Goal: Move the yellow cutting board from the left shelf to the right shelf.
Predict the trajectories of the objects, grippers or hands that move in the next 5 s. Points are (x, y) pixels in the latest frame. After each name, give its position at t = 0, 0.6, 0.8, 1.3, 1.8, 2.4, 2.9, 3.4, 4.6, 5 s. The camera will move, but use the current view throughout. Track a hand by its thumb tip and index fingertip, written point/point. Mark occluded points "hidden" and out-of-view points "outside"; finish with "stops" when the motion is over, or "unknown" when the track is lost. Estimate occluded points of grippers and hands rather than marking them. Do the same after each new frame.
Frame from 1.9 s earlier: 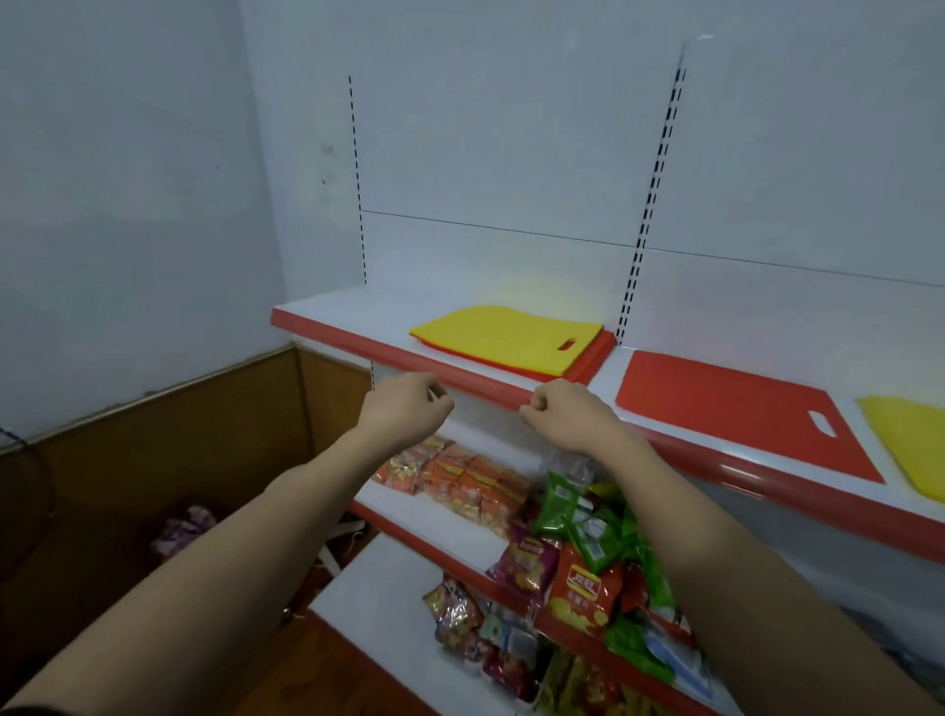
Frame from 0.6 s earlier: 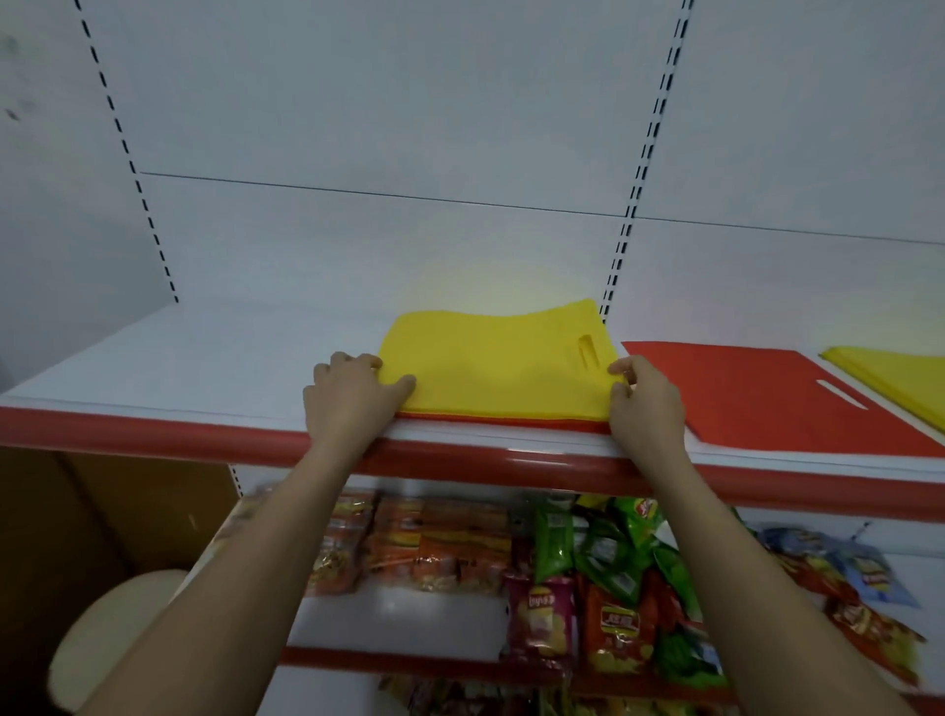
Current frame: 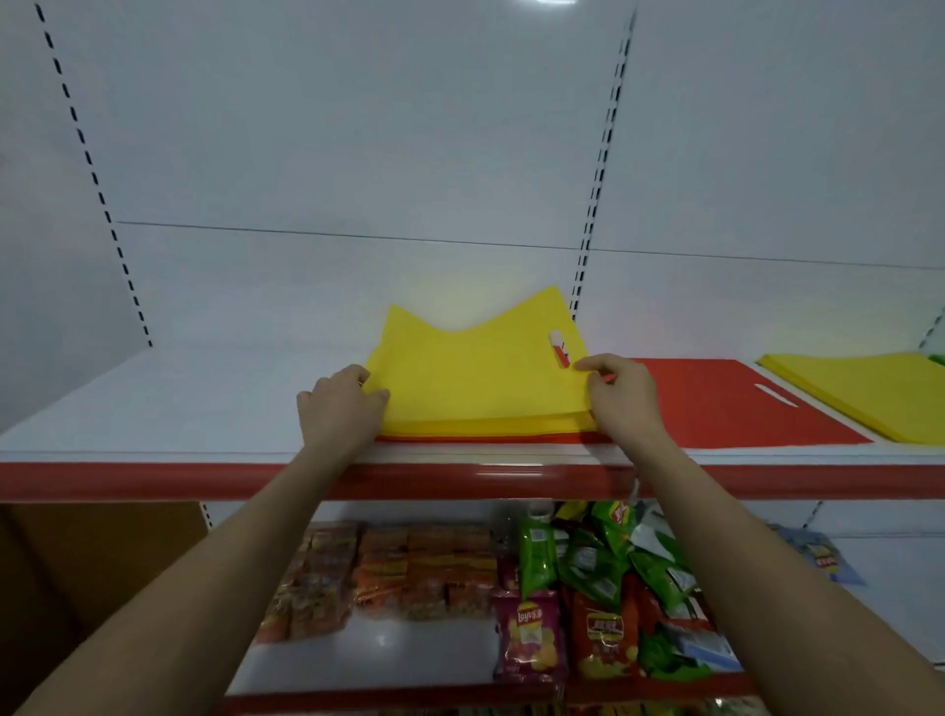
yellow cutting board: (477, 369) (620, 368) (718, 392) (861, 423) (868, 409) (781, 397) (756, 382) stops
left hand: (381, 388)/(367, 381) (553, 405)/(562, 358) (682, 440)/(674, 400) (873, 458)/(844, 422) (897, 426)/(870, 395) (880, 421)/(838, 395) (904, 400)/(870, 388) (875, 464)/(849, 480) (484, 521)/(470, 539) (410, 414)/(387, 406)
right hand: (601, 383)/(575, 372) (855, 411)/(822, 369) outside outside outside outside outside (918, 416)/(943, 432) (605, 451)/(617, 461) (606, 380)/(603, 379)

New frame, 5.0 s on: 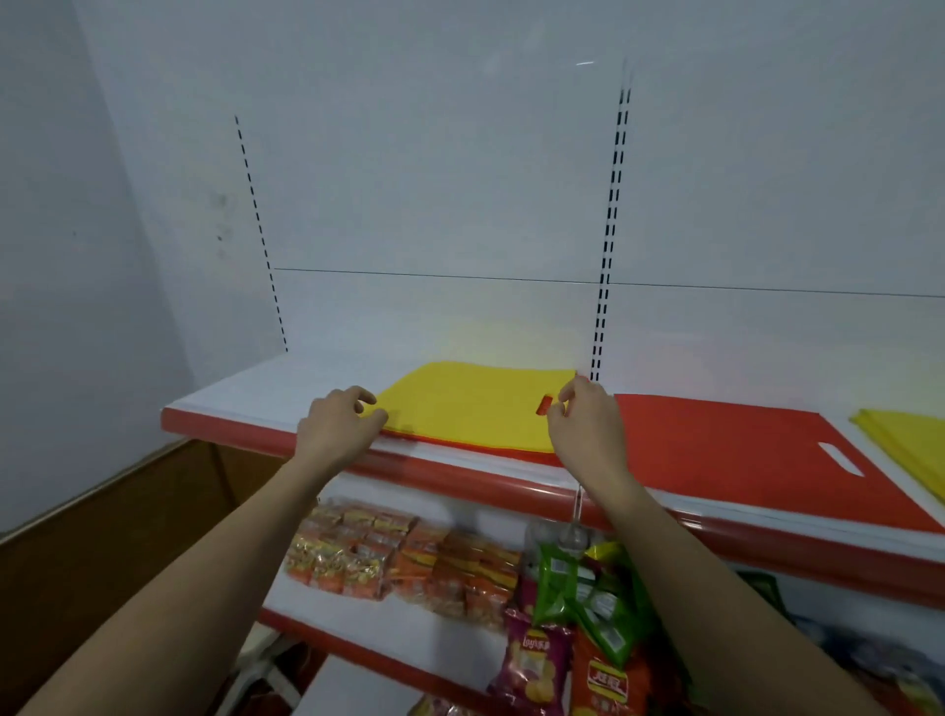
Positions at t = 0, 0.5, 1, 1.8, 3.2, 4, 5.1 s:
yellow cutting board: (472, 404) (469, 400) (473, 398) (483, 365) outside outside outside
left hand: (382, 410)/(375, 403) (393, 403)/(387, 396) (408, 404)/(387, 396) (397, 381)/(404, 338) outside/(889, 448) outside/(942, 464) (782, 461)/(735, 471)
right hand: (560, 405)/(560, 403) (553, 420)/(560, 421) (577, 427)/(565, 417) (601, 383)/(593, 362) outside outside (883, 436)/(886, 458)

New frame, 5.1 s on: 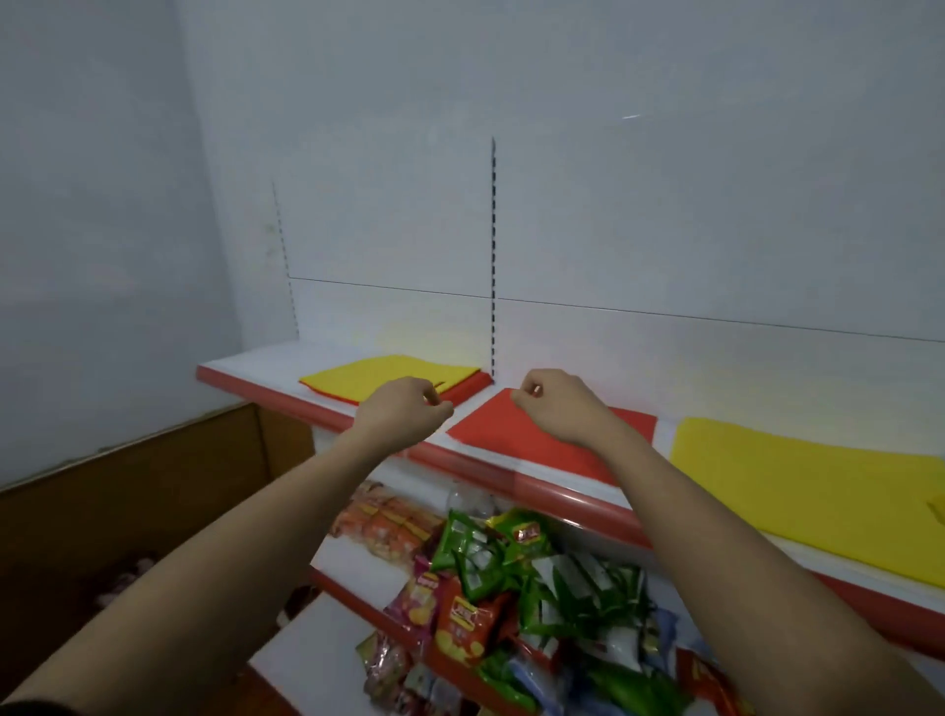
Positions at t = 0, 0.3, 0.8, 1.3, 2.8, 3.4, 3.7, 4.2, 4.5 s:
yellow cutting board: (384, 373) (384, 373) (384, 373) (384, 373) (412, 353) (508, 413) (603, 452) (775, 506) (811, 497)
left hand: (454, 401)/(438, 408) (290, 418)/(279, 430) (250, 404)/(241, 420) (308, 370)/(309, 372) (320, 345)/(325, 342) (370, 408)/(395, 382) (438, 447)/(462, 414) (601, 487)/(613, 447) (661, 478)/(661, 439)
right hand: (513, 391)/(524, 408) (368, 415)/(386, 430) (333, 419)/(340, 428) (407, 387)/(406, 389) (425, 366)/(430, 354) (512, 426)/(534, 399) (646, 512)/(671, 470) (913, 601)/(919, 556) outside

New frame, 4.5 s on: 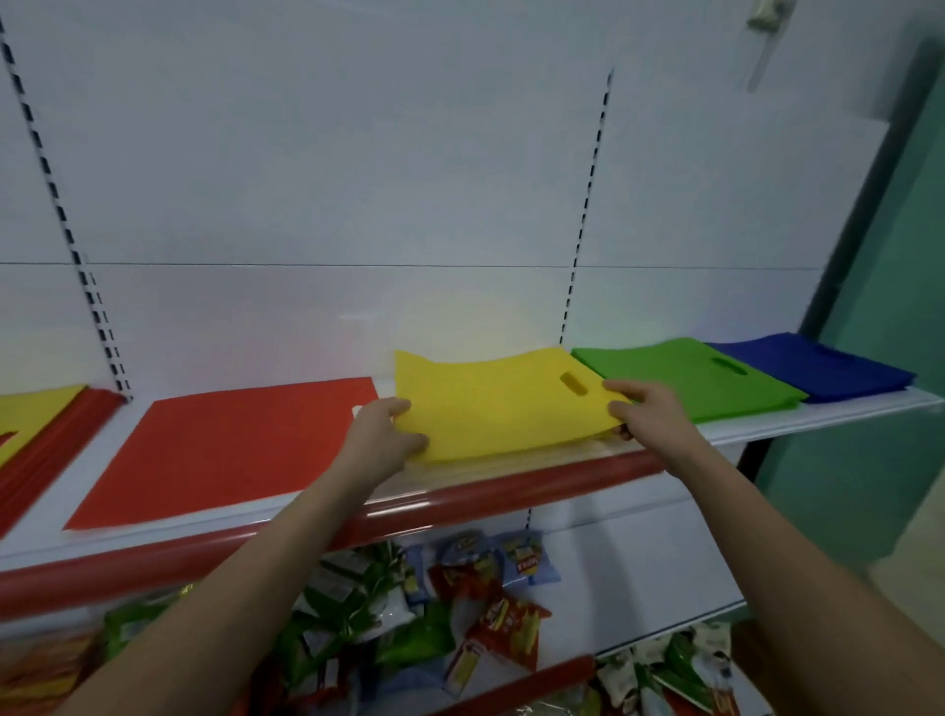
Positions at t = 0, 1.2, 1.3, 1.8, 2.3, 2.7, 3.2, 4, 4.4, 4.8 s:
yellow cutting board: (29, 415) (29, 415) (29, 415) (29, 415) (29, 415) (29, 415) outside (50, 446) (33, 412) (157, 420)
left hand: (421, 443)/(403, 402) (227, 522)/(196, 543) (95, 582)/(57, 624) unknown
right hand: (619, 407)/(609, 385) (346, 450)/(348, 472) (254, 482)/(277, 501) outside outside outside outside (1, 474)/outside outside (38, 508)/(97, 443)

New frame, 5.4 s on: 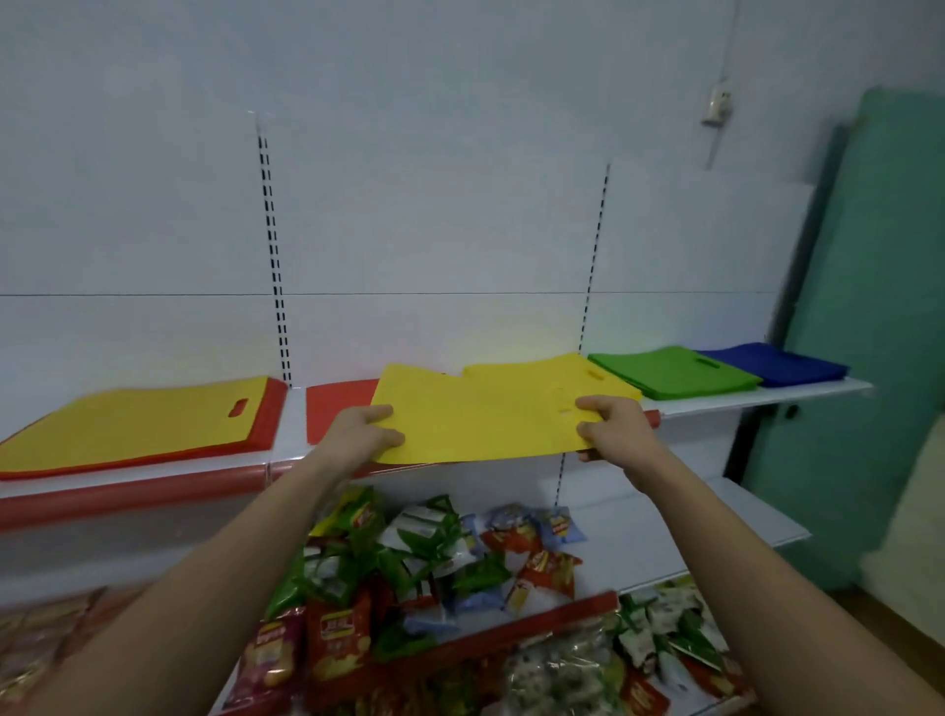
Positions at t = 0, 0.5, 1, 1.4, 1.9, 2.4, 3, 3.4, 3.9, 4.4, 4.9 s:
yellow cutting board: (480, 418) (537, 391) (546, 381) (538, 390) (531, 385) stops
yellow cutting board: (136, 424) (136, 424) (136, 424) (136, 424) (136, 424) (136, 424) (136, 424) (136, 424) (136, 424) (169, 425) (162, 417)
left hand: (401, 437)/(390, 409) (475, 416)/(462, 389) (509, 395)/(486, 375) (514, 396)/(498, 398) (491, 404)/(471, 412) (295, 467)/(288, 496) (21, 545)/(7, 569) (22, 479)/(20, 490) (29, 446)/(35, 442) (68, 445)/(14, 444) (45, 443)/(28, 435)
right hand: (584, 428)/(581, 404) (624, 390)/(619, 377) (629, 370)/(623, 363) (623, 378)/(621, 373) (524, 375)/(532, 397) (350, 440)/(386, 441) (139, 529)/(175, 525) (146, 458)/(164, 470) (239, 410)/(239, 405) (249, 421)/(248, 411) (245, 406)/(235, 399)

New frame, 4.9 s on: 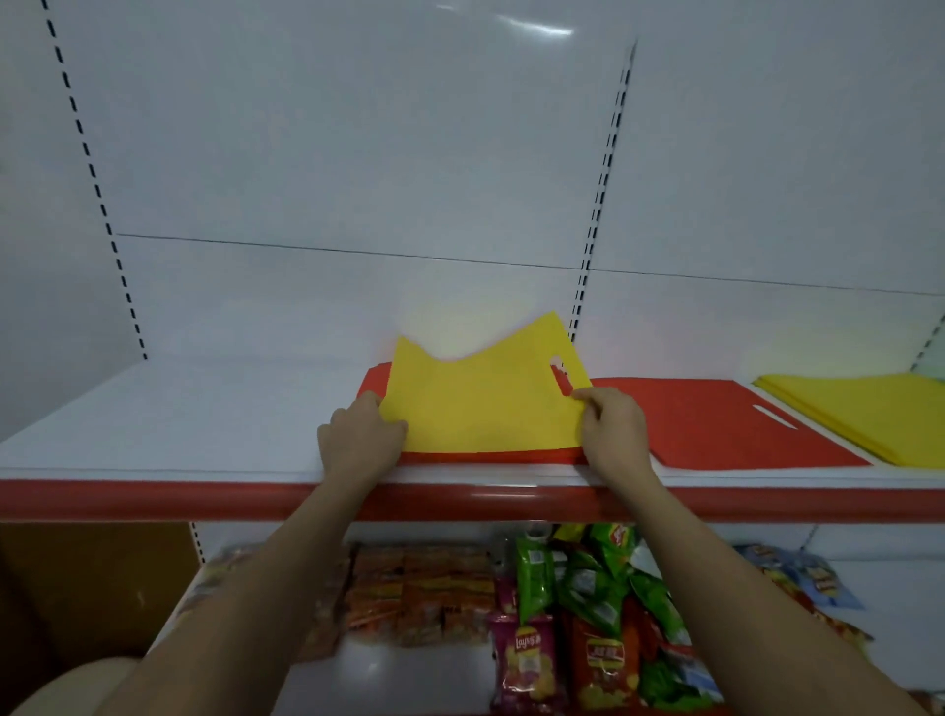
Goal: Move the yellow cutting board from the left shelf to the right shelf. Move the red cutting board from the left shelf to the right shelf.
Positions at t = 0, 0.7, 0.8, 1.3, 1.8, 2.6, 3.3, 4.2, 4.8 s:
yellow cutting board: (484, 402) (671, 415) (717, 423) (923, 470) (910, 425) (806, 417) (808, 408) stops
left hand: (400, 421)/(378, 408) (638, 450)/(615, 397) (701, 462)/(669, 404) outside/(901, 450) (939, 447)/(905, 401) (907, 419)/(869, 396) outside outside (430, 496)/(424, 495)
right hand: (597, 407)/(575, 395) (902, 452)/(872, 409) outside outside outside outside outside (716, 677)/(758, 683) (575, 460)/(569, 454)

